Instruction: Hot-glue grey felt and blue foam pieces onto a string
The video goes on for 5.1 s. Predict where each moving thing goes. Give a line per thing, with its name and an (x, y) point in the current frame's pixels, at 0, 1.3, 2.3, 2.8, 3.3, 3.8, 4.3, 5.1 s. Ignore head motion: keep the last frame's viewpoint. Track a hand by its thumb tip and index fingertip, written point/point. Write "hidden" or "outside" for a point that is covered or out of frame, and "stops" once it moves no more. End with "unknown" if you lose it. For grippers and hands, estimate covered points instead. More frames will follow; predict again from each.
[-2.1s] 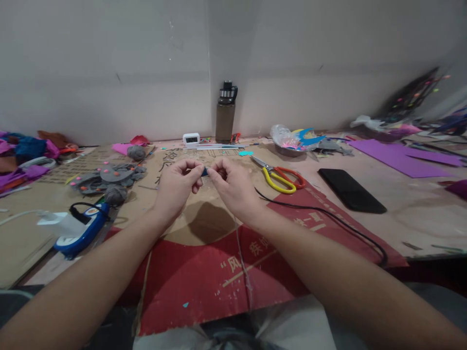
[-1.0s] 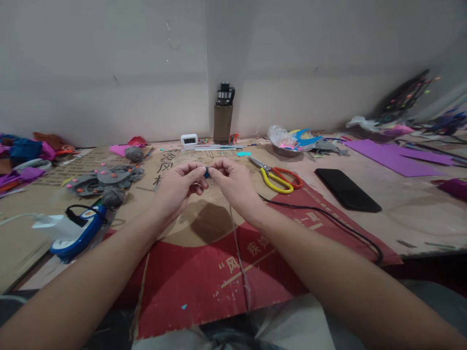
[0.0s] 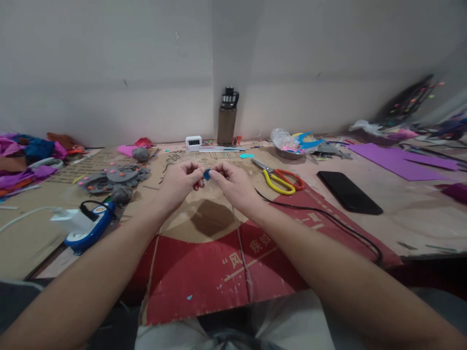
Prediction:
blue hot glue gun: hidden hidden (221, 171) (221, 171) (221, 158) (220, 146) (214, 156) (214, 157)
small blue foam piece on a string: (207, 175) (208, 171) (192, 163) (194, 162) (194, 161) (189, 161) stops
left hand: (207, 168)/(205, 175) (208, 167)/(206, 172) (189, 162)/(189, 161) (190, 160)/(190, 161) (190, 159)/(190, 161) (185, 159)/(187, 161) stops
right hand: (211, 172)/(212, 177) (213, 172)/(215, 171) (262, 289)/(225, 286) (220, 173)/(218, 176) unknown

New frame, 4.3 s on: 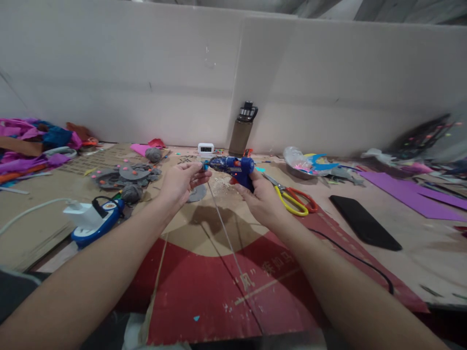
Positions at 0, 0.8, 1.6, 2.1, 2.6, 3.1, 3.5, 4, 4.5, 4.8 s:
blue hot glue gun: (237, 166) (237, 167) (238, 167) (238, 166) (239, 165) (239, 165) (240, 165) (239, 166) (247, 162) (248, 172)
right hand: (238, 184)/(233, 174) (237, 184)/(233, 172) (238, 184)/(235, 172) (238, 184)/(235, 172) (238, 183)/(235, 173) (238, 184)/(236, 174) (239, 183)/(237, 171) (239, 184)/(236, 174) (244, 178)/(244, 172) (245, 181)/(247, 182)

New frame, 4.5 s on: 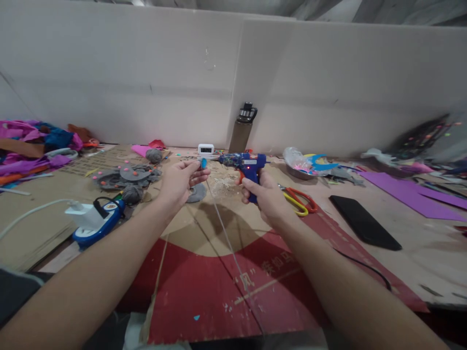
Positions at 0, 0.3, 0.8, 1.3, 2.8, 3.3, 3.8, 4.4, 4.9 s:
blue hot glue gun: (247, 162) (248, 172) (247, 184) stops
small blue foam piece on a string: (204, 163) (208, 166) (220, 169) (223, 173) (225, 181) (226, 184) (229, 186) (227, 190) (224, 186)
left hand: (201, 161)/(199, 164) (206, 165)/(203, 167) (214, 170)/(215, 171) (222, 172)/(218, 173) (227, 177)/(225, 181) (228, 181)/(226, 185) (230, 183)/(229, 189) (227, 190)/(228, 189) (225, 183)/(222, 184)
right hand: (244, 178)/(244, 173) (244, 181)/(247, 182) (222, 180)/(232, 175) (225, 181)/(224, 182) (232, 179)/(232, 184) (232, 179)/(233, 184) (233, 180)/(232, 184) (231, 187)/(229, 189) (232, 186)/(232, 189)

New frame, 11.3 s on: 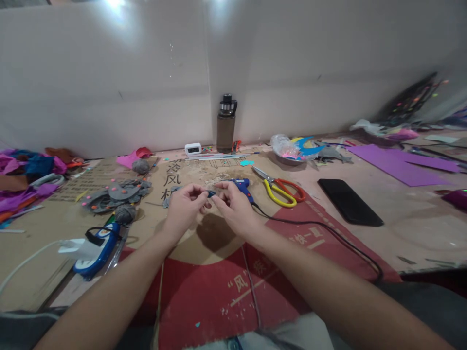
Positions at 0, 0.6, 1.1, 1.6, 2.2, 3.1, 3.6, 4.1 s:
blue hot glue gun: (238, 185) (230, 185) (237, 180) (232, 180) (225, 179) (223, 180) (223, 180) (227, 176)
small blue foam piece on a string: (211, 194) (196, 182) (194, 182) (190, 180) (192, 182) (191, 181) (190, 180) (187, 179)
left hand: (211, 191)/(208, 194) (196, 182)/(191, 183) (193, 181)/(190, 184) (189, 179)/(186, 183) (191, 181)/(189, 184) (191, 180)/(189, 185) (190, 179)/(188, 183) (187, 179)/(184, 183)
right hand: (214, 196)/(215, 189) (232, 181)/(234, 192) (241, 190)/(240, 189) unknown

